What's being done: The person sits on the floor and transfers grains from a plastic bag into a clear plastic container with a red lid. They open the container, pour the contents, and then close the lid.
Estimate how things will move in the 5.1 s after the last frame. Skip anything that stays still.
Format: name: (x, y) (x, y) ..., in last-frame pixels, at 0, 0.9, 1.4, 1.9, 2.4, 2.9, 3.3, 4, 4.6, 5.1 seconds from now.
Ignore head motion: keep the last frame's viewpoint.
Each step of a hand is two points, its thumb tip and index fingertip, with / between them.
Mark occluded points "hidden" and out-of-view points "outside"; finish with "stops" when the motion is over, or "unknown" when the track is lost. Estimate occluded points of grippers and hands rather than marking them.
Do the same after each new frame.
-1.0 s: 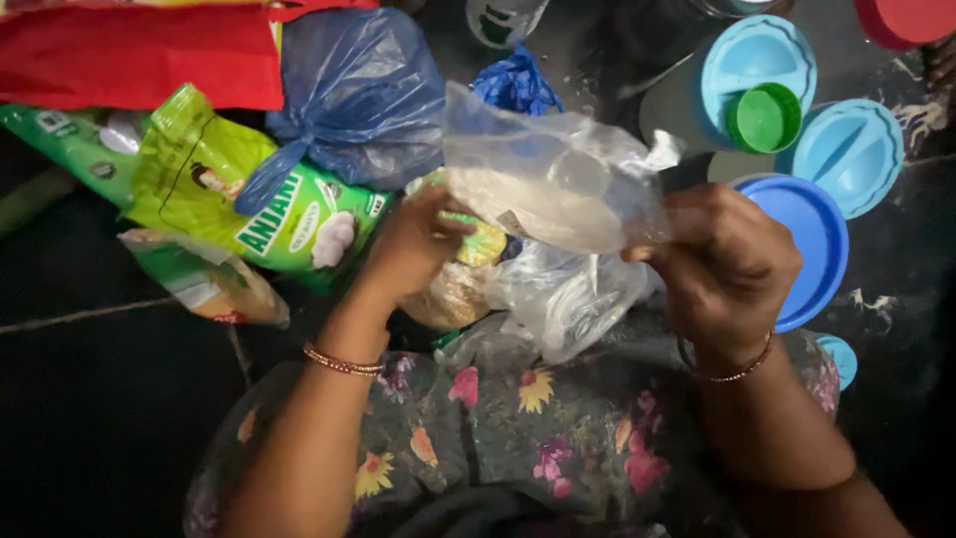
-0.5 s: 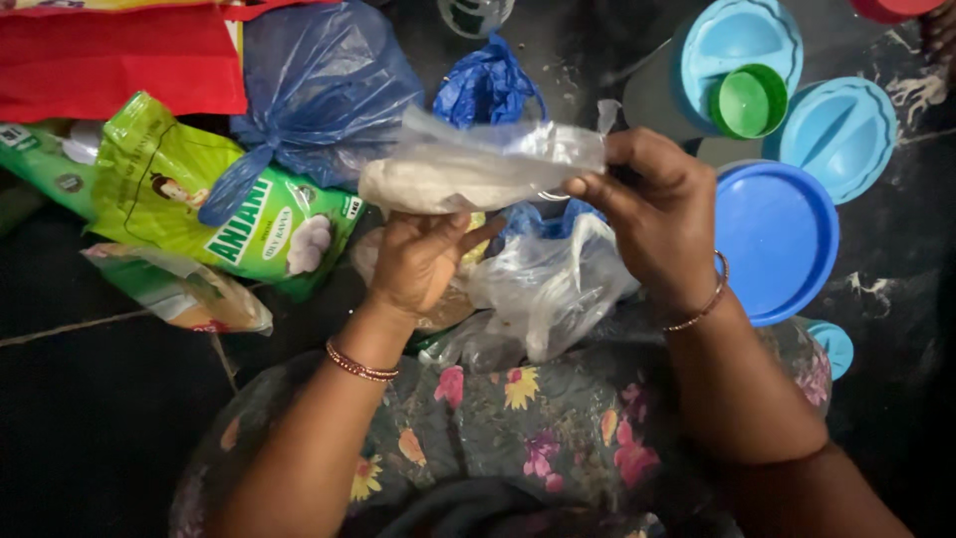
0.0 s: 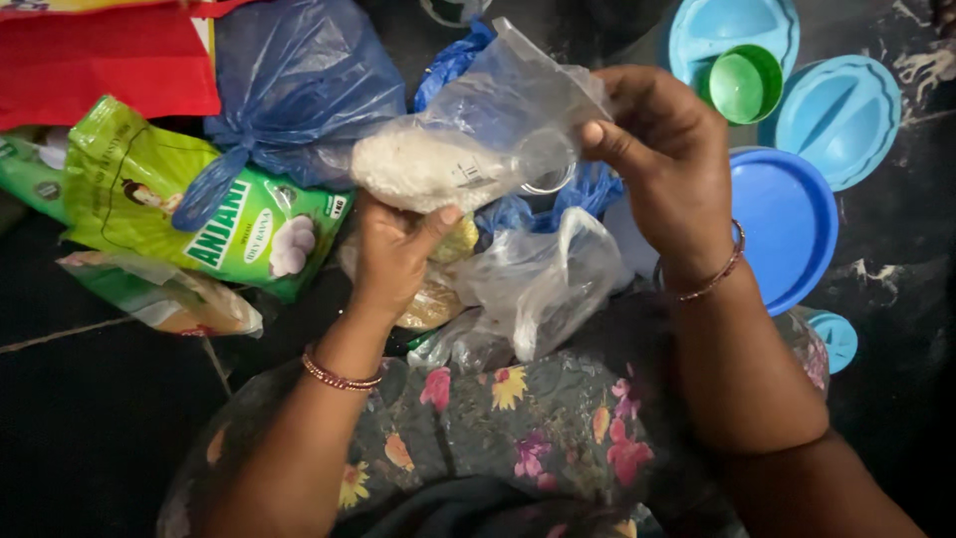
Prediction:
clear plastic bag of white grains: (478, 138) (482, 142) (487, 146) (494, 148) (498, 151) (500, 150) (500, 150) (503, 148) (507, 146) (511, 147)
left hand: (453, 209)/(427, 159) (445, 210)/(406, 152) (446, 213)/(414, 163) (447, 213)/(418, 170) (446, 213)/(416, 171) stops
right hand: (578, 127)/(588, 84) (584, 132)/(585, 109) (590, 137)/(593, 115) (590, 137)/(592, 111) (589, 139)/(596, 126) (590, 138)/(597, 127) (588, 141)/(594, 125) stops

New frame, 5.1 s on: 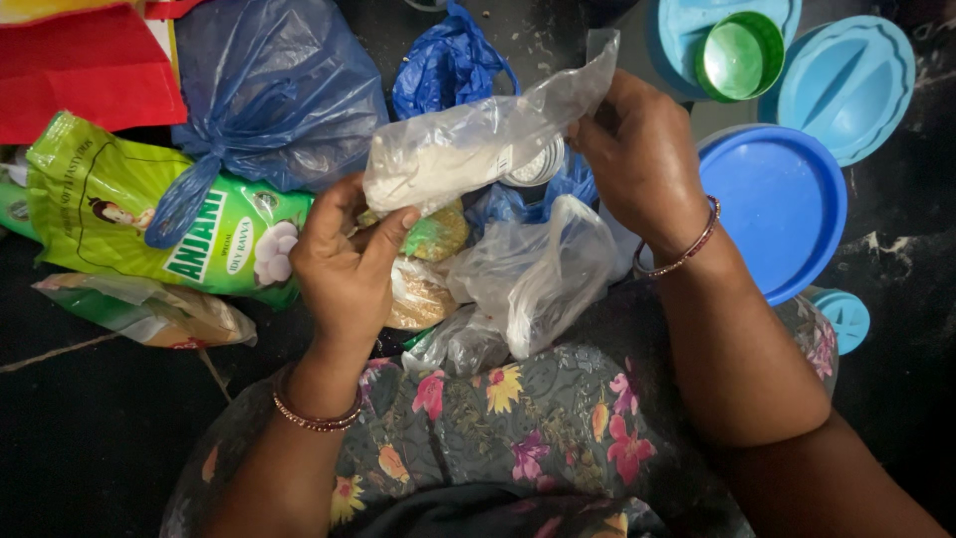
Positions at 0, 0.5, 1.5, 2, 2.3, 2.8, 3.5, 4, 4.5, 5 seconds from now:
clear plastic bag of white grains: (487, 138) (489, 136) (496, 126) (498, 122) (495, 126) (500, 132) (502, 133) (506, 128) (512, 130) (514, 116)
right hand: (571, 122)/(573, 104) (572, 121)/(569, 98) (583, 116)/(584, 94) (582, 114)/(584, 91) (586, 114)/(586, 92) (588, 120)/(584, 99) (585, 117)/(590, 99) (581, 111)/(589, 95) (588, 116)/(592, 99) (592, 115)/(592, 89)

